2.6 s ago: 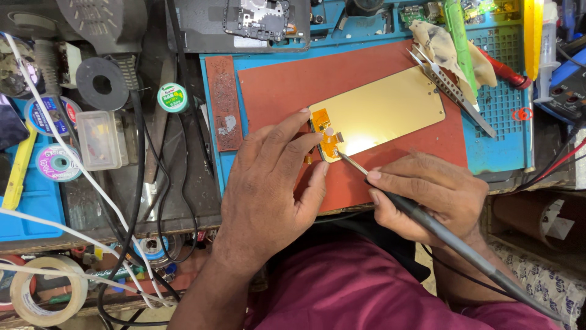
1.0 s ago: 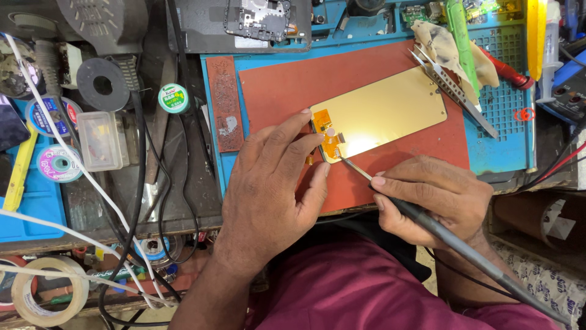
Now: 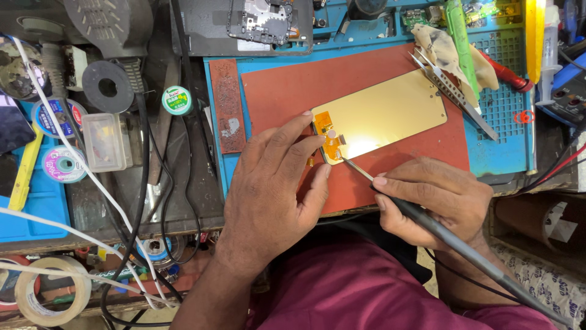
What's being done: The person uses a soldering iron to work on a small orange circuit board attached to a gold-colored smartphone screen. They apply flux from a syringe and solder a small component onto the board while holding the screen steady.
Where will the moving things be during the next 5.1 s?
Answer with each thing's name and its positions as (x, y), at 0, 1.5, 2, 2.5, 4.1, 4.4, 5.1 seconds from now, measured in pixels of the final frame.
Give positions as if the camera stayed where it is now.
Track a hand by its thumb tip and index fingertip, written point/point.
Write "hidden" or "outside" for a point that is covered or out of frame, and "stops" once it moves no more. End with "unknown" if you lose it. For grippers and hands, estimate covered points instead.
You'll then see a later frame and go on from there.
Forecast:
gray and black soldering iron: (448, 237) (443, 233) (461, 215) stops
right hand: (376, 192)/(379, 174) (373, 189)/(376, 172) (384, 190)/(398, 165) (378, 176)/(389, 165) stops

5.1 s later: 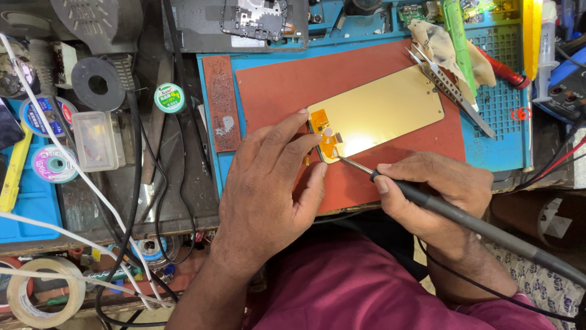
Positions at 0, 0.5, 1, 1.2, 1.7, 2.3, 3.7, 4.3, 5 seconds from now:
gray and black soldering iron: (455, 215) (465, 222) (443, 234) (443, 235) (442, 235) (442, 233) (444, 229) (449, 233) (445, 227)
right hand: (377, 175)/(387, 166) (395, 181)/(396, 168) (373, 189)/(379, 170) (371, 191)/(376, 173) (373, 193)/(375, 173) (375, 192)/(376, 174) (378, 191)/(379, 171) (379, 194)/(381, 174) (376, 190)/(379, 170)

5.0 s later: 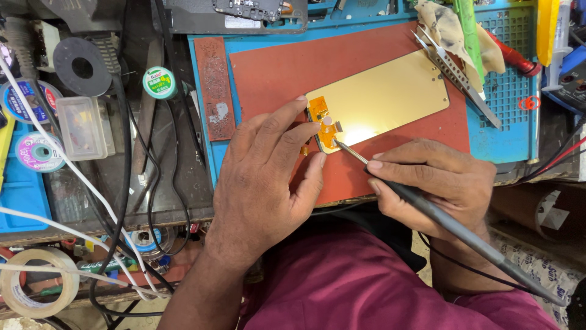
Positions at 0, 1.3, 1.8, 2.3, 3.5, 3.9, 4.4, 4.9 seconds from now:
gray and black soldering iron: (446, 220) (461, 218) (462, 219) (443, 226) stops
right hand: (376, 181)/(379, 161) (389, 182)/(399, 163) (392, 187)/(403, 160) (382, 187)/(391, 166) stops

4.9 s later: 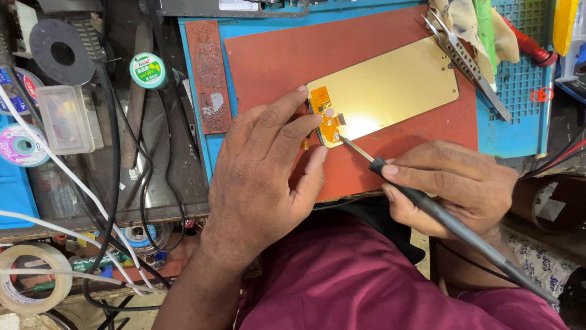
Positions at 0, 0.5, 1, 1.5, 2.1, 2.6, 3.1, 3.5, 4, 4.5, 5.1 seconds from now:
gray and black soldering iron: (447, 220) (473, 207) (485, 202) (524, 179) (528, 74) (564, 220) (459, 264) (432, 258) (431, 245) (431, 245) (441, 250)
clear flux syringe: (580, 37) (580, 37) (580, 37) (580, 37) (580, 37) (555, 94) (377, 236) (377, 221) (372, 207) (372, 207) (381, 220)
left hand: (321, 153)/(313, 120) (326, 150)/(320, 112) (319, 143)/(313, 105) (285, 147)/(280, 108) (295, 151)/(288, 113) (320, 154)/(304, 100) (371, 228)/(375, 191) (366, 208)/(372, 177) (364, 198)/(371, 166) (365, 198)/(374, 165) (361, 205)/(369, 167)
right hand: (386, 183)/(393, 161) (417, 174)/(425, 152) (450, 170)/(423, 146) (502, 123)/(530, 125) (526, 50)/(546, 35) (533, 153)/(574, 150) (403, 263)/(447, 254) (388, 285)/(410, 242) (390, 274)/(411, 232) (388, 273)/(411, 233) (397, 285)/(422, 241)

